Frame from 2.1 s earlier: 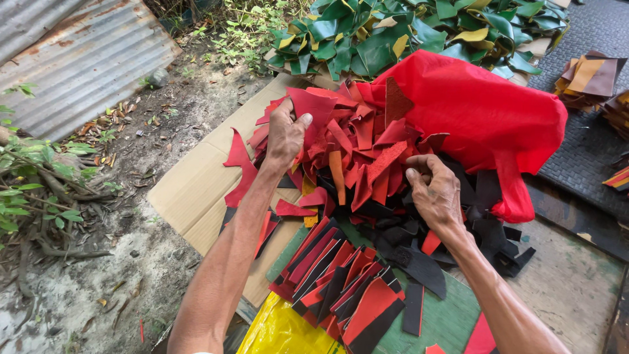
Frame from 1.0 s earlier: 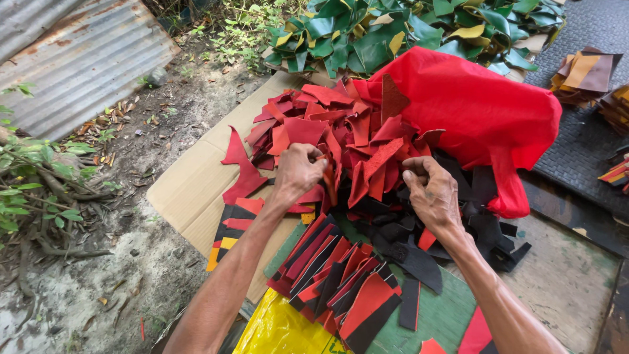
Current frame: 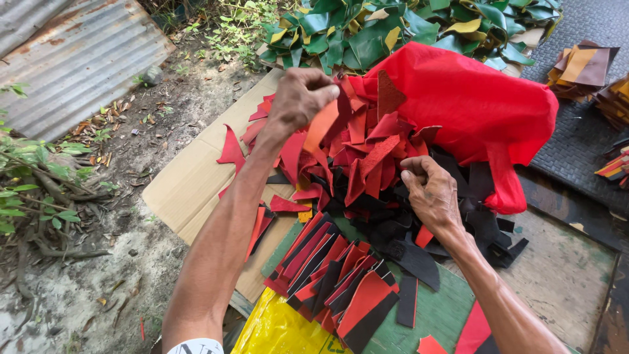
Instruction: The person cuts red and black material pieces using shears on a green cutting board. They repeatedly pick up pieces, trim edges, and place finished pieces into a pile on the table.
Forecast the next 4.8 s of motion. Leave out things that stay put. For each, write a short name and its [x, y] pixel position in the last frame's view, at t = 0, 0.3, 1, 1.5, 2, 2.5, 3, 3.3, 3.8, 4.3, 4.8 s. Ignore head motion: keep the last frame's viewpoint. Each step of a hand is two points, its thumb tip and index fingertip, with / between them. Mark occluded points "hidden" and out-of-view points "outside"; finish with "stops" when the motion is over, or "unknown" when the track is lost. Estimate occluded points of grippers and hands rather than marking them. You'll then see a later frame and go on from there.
light orange strip: [320, 126] [325, 134] [355, 150] stops
crimson pointed piece: [340, 113] [364, 131] [390, 205] outside outside outside outside outside outside outside outside
notched orange-red piece: [430, 346] [430, 346] [430, 346] [430, 346] outside outside outside outside stops
left hand: [335, 94]/[335, 95] [346, 104]/[347, 105] [407, 185]/[407, 162] outside/[418, 339] [404, 352]/[406, 322] [404, 333]/[406, 313] outside/[423, 337] outside/[425, 342] outside/[428, 340] outside/[434, 349] outside/[433, 337]
right hand: [405, 173]/[405, 165] [399, 163]/[395, 159] [419, 195]/[414, 169] outside outside outside outside outside/[485, 331] outside/[485, 338] outside/[483, 337] outside/[493, 340]

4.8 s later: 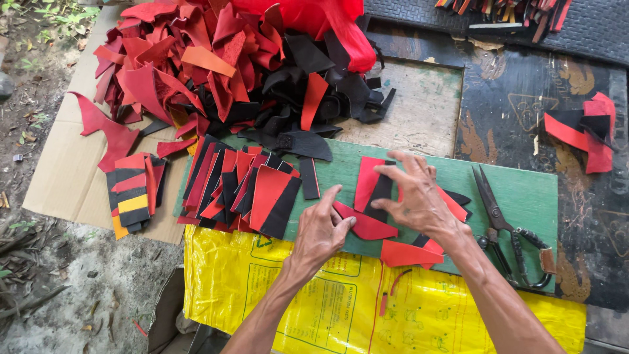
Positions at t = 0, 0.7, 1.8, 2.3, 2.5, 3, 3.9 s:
notched orange-red piece: [452, 205] [438, 194] [451, 200] [456, 198] [459, 213] stops
notched orange-red piece: hidden [424, 206] [439, 201] [443, 197] [443, 208] stops
left hand: [351, 220]/[339, 190] [338, 226]/[334, 222] [337, 225]/[333, 221] [341, 227]/[334, 214] [340, 233]/[337, 214] [350, 233]/[340, 209] [341, 218]/[332, 196]
right hand: [377, 203]/[380, 167] [447, 223]/[452, 210] [437, 219]/[456, 190] [445, 221]/[458, 203] [412, 243]/[415, 229] [397, 243]/[402, 229] [396, 239]/[400, 226]

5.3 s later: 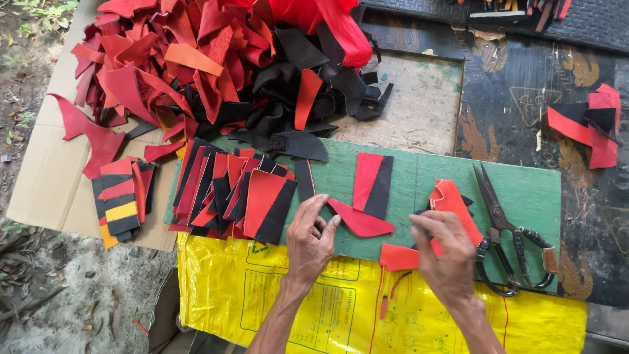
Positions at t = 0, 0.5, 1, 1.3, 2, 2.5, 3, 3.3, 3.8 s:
crimson pointed piece: [361, 221] [361, 221] [361, 221] [361, 221] [361, 221] [365, 244] [343, 293] [362, 297] [350, 272]
notched orange-red piece: [455, 207] [455, 201] [498, 225] [473, 222] [460, 214] stops
notched orange-red piece: [438, 202] [441, 202] [486, 228] [463, 225] [450, 218] stops
tapered orange-red piece: [400, 258] [417, 251] [429, 272] [366, 238] [401, 238] [414, 230] [387, 253] [381, 257] [370, 229]
left hand: [337, 217]/[327, 196] [388, 250]/[386, 231] [401, 272]/[400, 265] [363, 252]/[365, 229] [363, 230]/[355, 214] [337, 241]/[338, 234] [349, 259]/[343, 252] [368, 254]/[358, 255] [345, 229]/[334, 232]
right hand: [415, 229]/[416, 216] [450, 219]/[467, 188] [493, 228]/[500, 215] [470, 223]/[474, 207] [402, 249]/[404, 238] [416, 245]/[416, 216] [392, 251]/[383, 215] [382, 259]/[376, 204] [388, 245]/[392, 228]

